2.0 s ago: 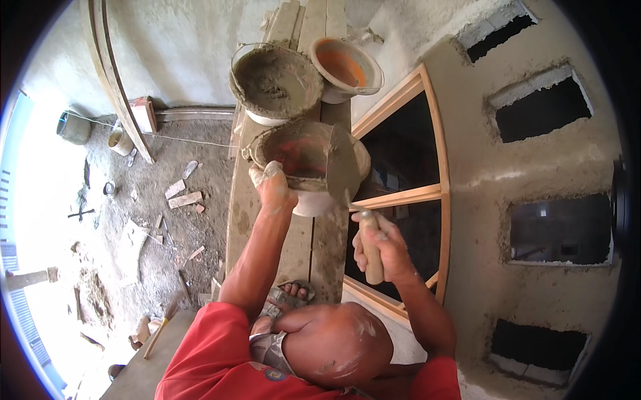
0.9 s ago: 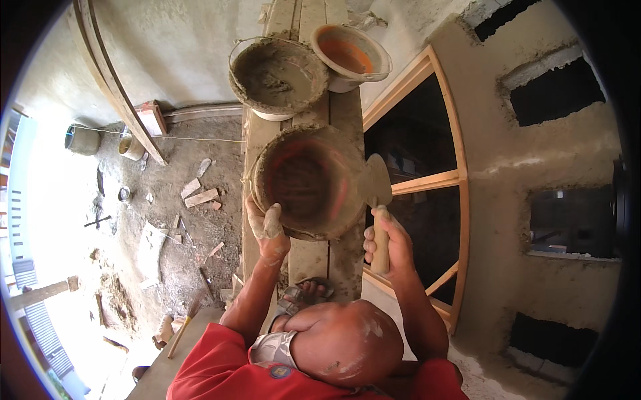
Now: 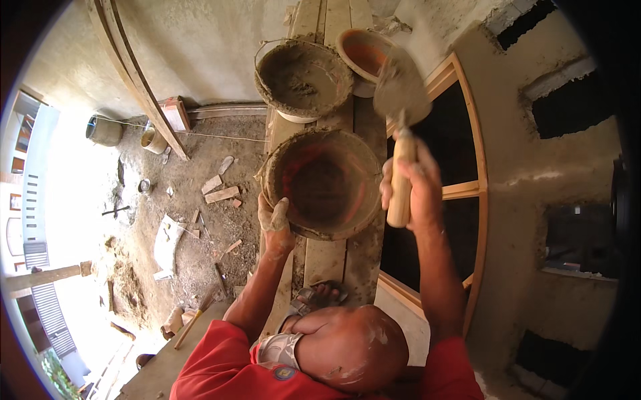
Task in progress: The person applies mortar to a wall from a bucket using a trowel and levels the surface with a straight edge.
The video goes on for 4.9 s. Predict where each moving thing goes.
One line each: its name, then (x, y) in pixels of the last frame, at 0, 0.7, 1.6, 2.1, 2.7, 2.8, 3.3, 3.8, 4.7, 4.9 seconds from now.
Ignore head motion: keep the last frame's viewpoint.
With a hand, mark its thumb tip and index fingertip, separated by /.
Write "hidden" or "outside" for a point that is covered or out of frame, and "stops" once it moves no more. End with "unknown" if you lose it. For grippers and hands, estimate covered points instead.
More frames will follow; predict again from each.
mortar-coated bucket with red inner bottom: (322, 184) (334, 181) (318, 180) (321, 180) (328, 182) (331, 185) (348, 189) (352, 184) (348, 188) (338, 192)
steel trowel with wooden handle: (403, 122) (407, 156) (383, 184) (441, 165) (386, 174) (391, 179) (396, 175) (369, 218) (374, 220) (404, 211)
left hand: (286, 203)/(276, 183) (294, 184)/(295, 154) (278, 185)/(265, 156) (341, 244)/(324, 208) (312, 223)/(292, 199) (316, 228)/(296, 201) (325, 231)/(307, 197) (320, 208)/(308, 169) (313, 196)/(311, 159) (298, 207)/(299, 172)
right hand: (402, 162)/(395, 138) (439, 188)/(430, 166) (398, 199)/(386, 199) (443, 202)/(438, 184) (386, 192)/(385, 187) (391, 197)/(390, 191) (396, 203)/(396, 193) (395, 245)/(393, 223) (391, 242)/(388, 230) (415, 247)/(414, 237)

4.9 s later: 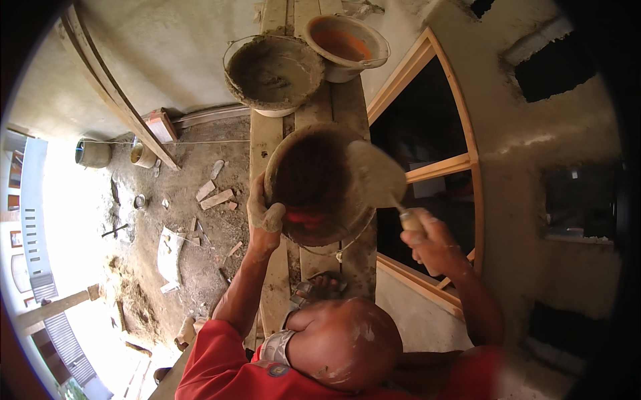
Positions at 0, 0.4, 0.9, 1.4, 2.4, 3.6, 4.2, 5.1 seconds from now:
mortar-coated bucket with red inner bottom: (319, 184) (320, 192) (331, 190) (342, 188) (342, 195) (354, 194) (360, 198) (216, 238)
steel trowel with wooden handle: (391, 195) (410, 187) (400, 164) (372, 155) (356, 196) (384, 218) (366, 238) (327, 80)
left hand: (281, 204)/(278, 169) (276, 215)/(270, 178) (290, 206)/(289, 169) (320, 184)/(319, 145) (332, 178)/(351, 149) (384, 202)/(401, 179) (362, 165)/(373, 142) (208, 238)/(192, 217)
right hand: (406, 231)/(405, 221) (428, 197)/(418, 200) (419, 179)/(411, 177) (390, 186)/(386, 163) (376, 211)/(364, 195) (391, 226)/(387, 217) (381, 244)/(364, 241) (334, 126)/(336, 99)

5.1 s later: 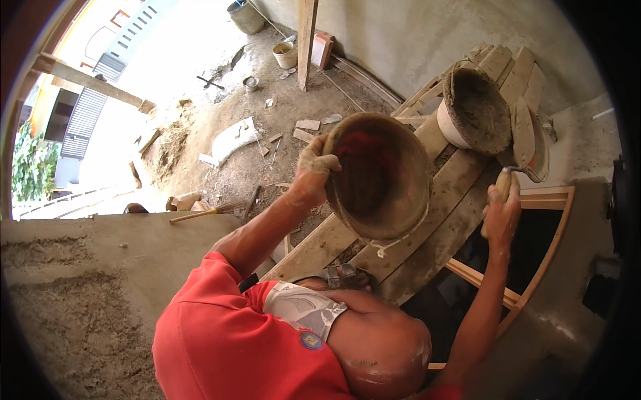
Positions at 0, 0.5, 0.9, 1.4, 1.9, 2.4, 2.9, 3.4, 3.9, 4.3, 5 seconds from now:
mortar-coated bucket with red inner bottom: (377, 176) (280, 76) (343, 123) hidden hidden hidden hidden hidden hidden hidden hidden
steel trowel with wooden handle: (515, 160) (475, 258) (455, 274) (442, 309) (448, 315) (448, 314) (477, 350) outside outside outside outside
left hand: (338, 164)/(340, 137) (268, 80)/(263, 76) (388, 218)/(398, 206) (320, 134)/(327, 114) (316, 202)/(320, 199) (357, 203)/(352, 180) (333, 195)/(336, 180) (262, 277)/(270, 249) (373, 189)/(362, 168) (508, 190)/(481, 165) (507, 295)/(488, 251)
right hand: (493, 192)/(506, 177) (454, 286)/(462, 268) (434, 310)/(442, 293) (422, 337)/(430, 324) (426, 343)/(435, 331) (424, 343)/(435, 330) (446, 384)/(453, 365) outside outside outside outside

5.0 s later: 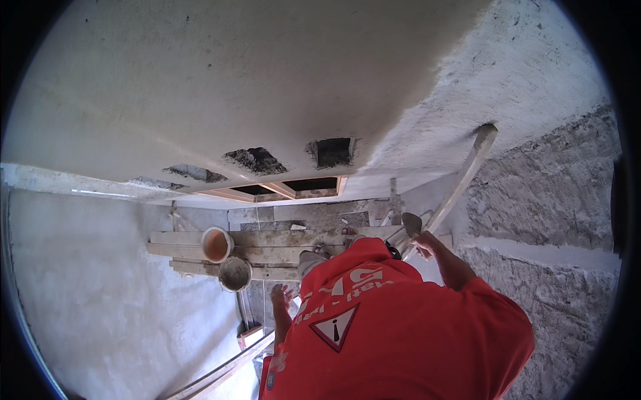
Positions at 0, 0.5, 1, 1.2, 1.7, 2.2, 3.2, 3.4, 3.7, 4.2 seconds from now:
steel trowel with wooden handle: (414, 229) (400, 223) (354, 231) (356, 254) (369, 241) (360, 260) (375, 236) (372, 232) (356, 228) (357, 228)
left hand: (279, 283)/(276, 282) (265, 288)/(263, 286) (226, 273)/(228, 273) (213, 258)/(215, 257) (231, 255)/(232, 257) (223, 245)/(224, 244) (241, 272)/(247, 278) (243, 276)/(249, 279) (238, 276)/(240, 275) (231, 280)/(234, 280)
right hand: (411, 242)/(414, 244) (397, 237)/(400, 238) (349, 248)/(353, 248) (350, 265)/(354, 267) (359, 251)/(361, 254) (350, 266)/(351, 268) (373, 248)/(376, 252) (371, 245)/(375, 247) (356, 242)/(361, 243) (354, 244)/(358, 245)

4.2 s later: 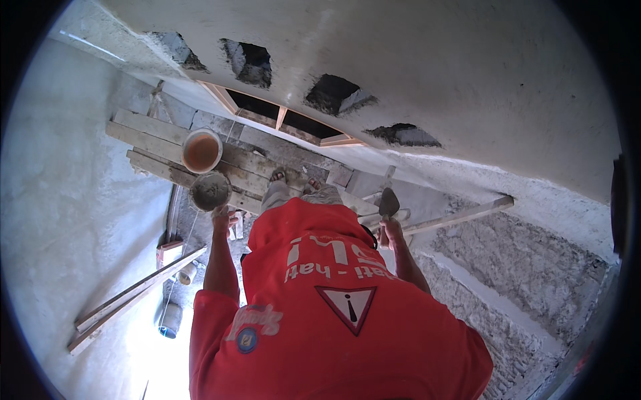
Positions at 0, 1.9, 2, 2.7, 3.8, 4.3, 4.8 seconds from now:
steel trowel with wooden handle: (389, 208) (392, 148) (392, 148) (376, 156) (335, 121) (325, 115) (326, 117)
cigarette: hidden hidden hidden hidden (246, 277) (229, 262) (230, 266)
left hand: (226, 206)/(225, 205) (222, 252)/(219, 252) (222, 252)/(219, 251) (219, 250)/(217, 249) (234, 268)/(232, 268) (233, 270)/(233, 271) (230, 273)/(229, 273)
right hand: (380, 221)/(381, 222) (383, 156)/(385, 158) (383, 156)/(384, 158) (375, 174)/(378, 167) (320, 129)/(328, 126) (321, 133)/(324, 128) (324, 117)/(322, 122)

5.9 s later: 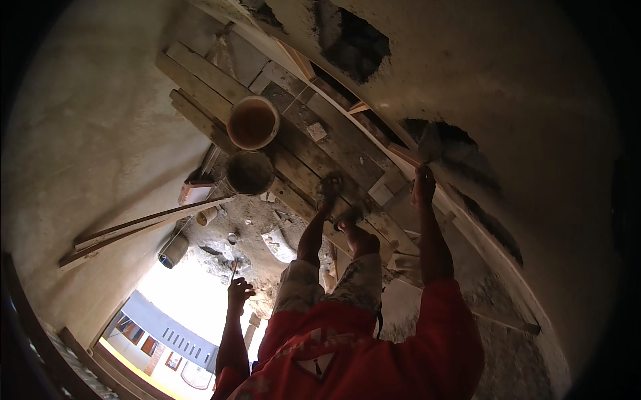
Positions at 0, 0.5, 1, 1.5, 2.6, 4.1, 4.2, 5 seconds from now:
steel trowel with wooden handle: (428, 152) (397, 203) (385, 217) (384, 208) (357, 96) (371, 89) (370, 90) (378, 94)
left hand: (245, 284)/(244, 279) (250, 286)/(249, 281) (258, 284)/(260, 280) (275, 305)/(272, 297) (223, 280)/(222, 275) (215, 263)/(217, 260) stops
right hand: (418, 169)/(420, 166) (394, 210)/(399, 202) (386, 241)/(389, 232) (393, 244)/(391, 233) (332, 99)/(341, 100) (337, 92)/(351, 92) (339, 91)/(352, 93) (354, 95)/(367, 95)

